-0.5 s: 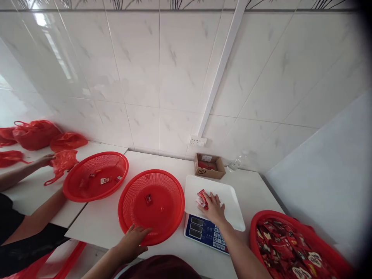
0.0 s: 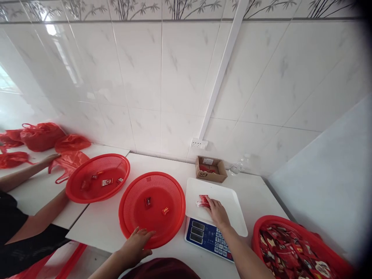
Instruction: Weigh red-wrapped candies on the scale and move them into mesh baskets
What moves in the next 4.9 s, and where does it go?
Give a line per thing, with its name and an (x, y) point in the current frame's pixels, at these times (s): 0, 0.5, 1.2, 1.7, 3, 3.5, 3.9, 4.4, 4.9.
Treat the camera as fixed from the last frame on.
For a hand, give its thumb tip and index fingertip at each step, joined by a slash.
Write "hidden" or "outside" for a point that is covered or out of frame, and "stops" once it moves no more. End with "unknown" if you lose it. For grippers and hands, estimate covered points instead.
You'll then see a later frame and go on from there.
handful of red-wrapped candies: (204, 201) (204, 198) (205, 198) (184, 202) (154, 199) stops
left hand: (148, 255)/(155, 233) (153, 254)/(158, 239) (144, 254)/(155, 244) (164, 227)/(165, 215) (164, 234)/(174, 222) (172, 225)/(175, 215) (183, 234)/(185, 223) (186, 240)/(187, 229) (192, 241)/(194, 231)
right hand: (204, 205)/(204, 197) (206, 189)/(207, 187) (203, 203)/(201, 199) (183, 198)/(182, 194) (276, 259)/(274, 252) (265, 273)/(265, 256) outside/(267, 264) (291, 278)/(287, 275) unknown

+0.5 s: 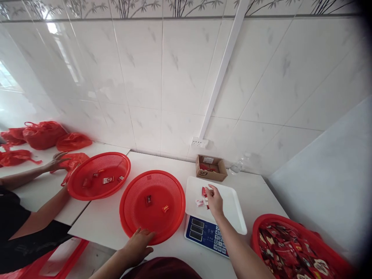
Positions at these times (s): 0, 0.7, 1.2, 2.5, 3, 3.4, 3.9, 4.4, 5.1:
handful of red-wrapped candies: (204, 197) (205, 197) (184, 201) (155, 198) stops
left hand: (153, 251)/(159, 236) (144, 251)/(155, 241) (164, 224)/(166, 212) (164, 231)/(174, 220) (172, 223)/(175, 213) (183, 232)/(185, 221) (185, 238)/(187, 227) (191, 239)/(194, 229) (184, 229)/(187, 221)
right hand: (206, 187)/(207, 186) (203, 202)/(201, 198) (183, 196)/(182, 192) (275, 257)/(273, 250) (264, 271)/(264, 254) outside/(266, 263) (290, 277)/(286, 273) unknown

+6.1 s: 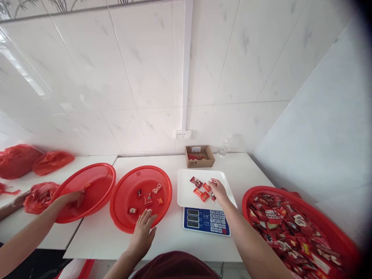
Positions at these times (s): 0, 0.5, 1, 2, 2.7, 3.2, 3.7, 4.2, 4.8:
left hand: (152, 226)/(156, 216) (152, 224)/(157, 214) (155, 224)/(160, 214) (151, 229)/(156, 219) (151, 228)/(157, 219) (153, 230)/(159, 221) (160, 227)/(164, 219) (172, 224)/(175, 217) (169, 226)/(174, 220)
right hand: (210, 181)/(211, 179) (190, 190)/(190, 184) (220, 179)/(220, 174) (213, 193)/(212, 192) (194, 186)/(200, 182) (196, 193)/(198, 186) (251, 211)/(253, 206) (261, 238)/(262, 229) (257, 234)/(255, 230)

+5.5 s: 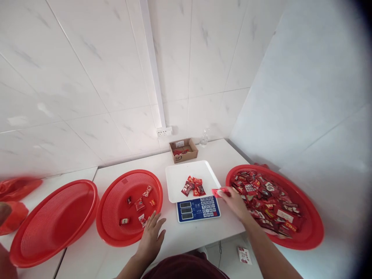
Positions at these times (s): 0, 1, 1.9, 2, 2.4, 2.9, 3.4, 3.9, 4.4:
red and white wrapped candy: (219, 192) (190, 190) hidden hidden hidden hidden hidden hidden hidden
left hand: (161, 229)/(165, 221) (157, 230)/(162, 221) (157, 230)/(161, 221) (156, 230)/(160, 221) (150, 235)/(153, 225) (156, 232)/(157, 222) (167, 225)/(169, 216) (181, 223)/(181, 215) (189, 222)/(189, 213)
right hand: (221, 191)/(220, 191) (193, 194)/(187, 187) (210, 185)/(208, 181) (201, 182)/(198, 178) (196, 181)/(194, 178) (244, 186)/(243, 181) (248, 207)/(247, 196) (261, 204)/(254, 200) (265, 195)/(260, 195)

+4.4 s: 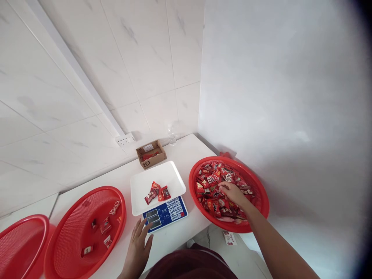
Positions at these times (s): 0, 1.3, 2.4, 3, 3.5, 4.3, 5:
right hand: (221, 186)/(218, 187) (218, 189)/(222, 193) (217, 197)/(215, 197) (222, 200)/(219, 199) (225, 201)/(221, 201) (228, 201)/(221, 197) (219, 197)/(213, 195)

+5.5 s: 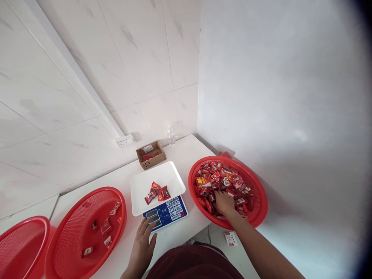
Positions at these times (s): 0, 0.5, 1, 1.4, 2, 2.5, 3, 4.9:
red mesh basket: (85, 234) (85, 234) (85, 234) (85, 234) (85, 234) (85, 234) (85, 234) outside
handful of red-wrapped candies: (105, 228) (105, 228) (105, 228) (105, 228) (105, 228) (105, 228) (105, 228) outside
left hand: (154, 233)/(156, 224) (154, 236)/(156, 225) (152, 238)/(156, 227) (135, 252)/(140, 239) (107, 273)/(112, 259) (105, 274)/(111, 258) (111, 268)/(117, 254) (63, 236)/(64, 243)
right hand: (216, 201)/(214, 194) (218, 194)/(219, 194) (202, 187)/(202, 186) (159, 199)/(158, 195) (146, 200)/(149, 189) (165, 189)/(169, 178) (211, 205)/(213, 200) unknown

